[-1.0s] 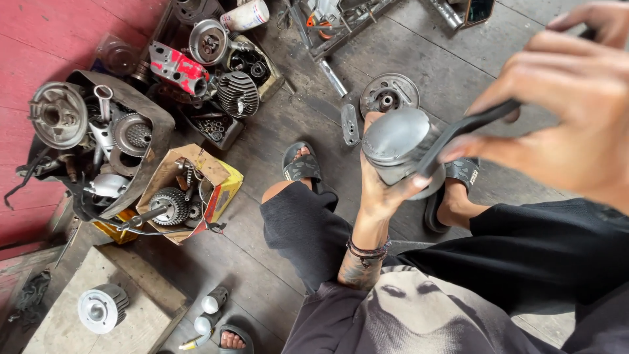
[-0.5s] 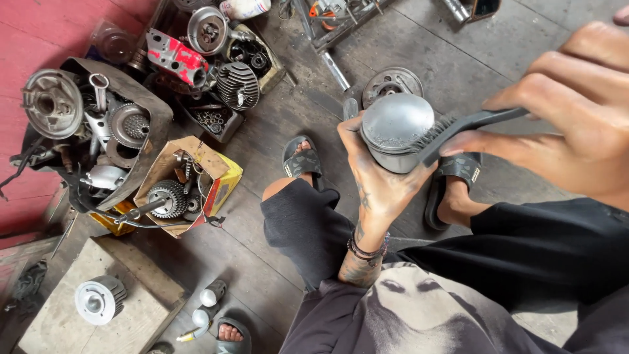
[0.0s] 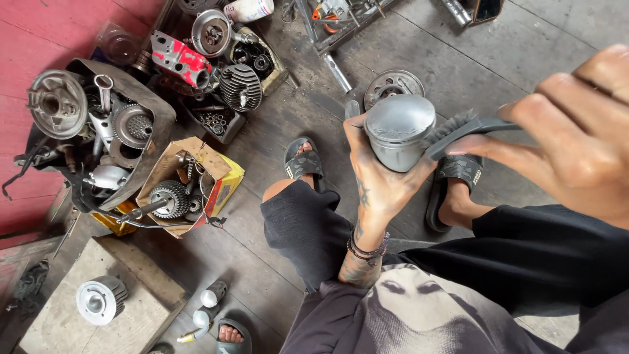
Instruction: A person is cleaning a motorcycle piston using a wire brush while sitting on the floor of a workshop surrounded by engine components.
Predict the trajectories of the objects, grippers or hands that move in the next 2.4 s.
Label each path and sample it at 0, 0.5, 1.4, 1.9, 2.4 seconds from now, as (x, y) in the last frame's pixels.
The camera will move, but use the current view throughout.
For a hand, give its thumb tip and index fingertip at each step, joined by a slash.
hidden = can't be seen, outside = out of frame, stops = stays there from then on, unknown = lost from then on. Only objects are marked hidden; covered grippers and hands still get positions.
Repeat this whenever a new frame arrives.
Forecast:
silver motorcycle piston: (400, 131) (401, 149) (389, 150) (391, 154) (391, 157)
black-handled wire brush: (477, 126) (489, 89) (464, 158) (465, 160) (466, 153)
left hand: (434, 153)/(381, 117) (413, 169)/(386, 110) (356, 132)/(399, 99) (356, 130)/(410, 107) (355, 124)/(417, 112)
right hand: (456, 138)/(515, 126) (470, 104)/(529, 83) (461, 156)/(462, 164) (461, 166)/(444, 161) (464, 160)/(450, 158)

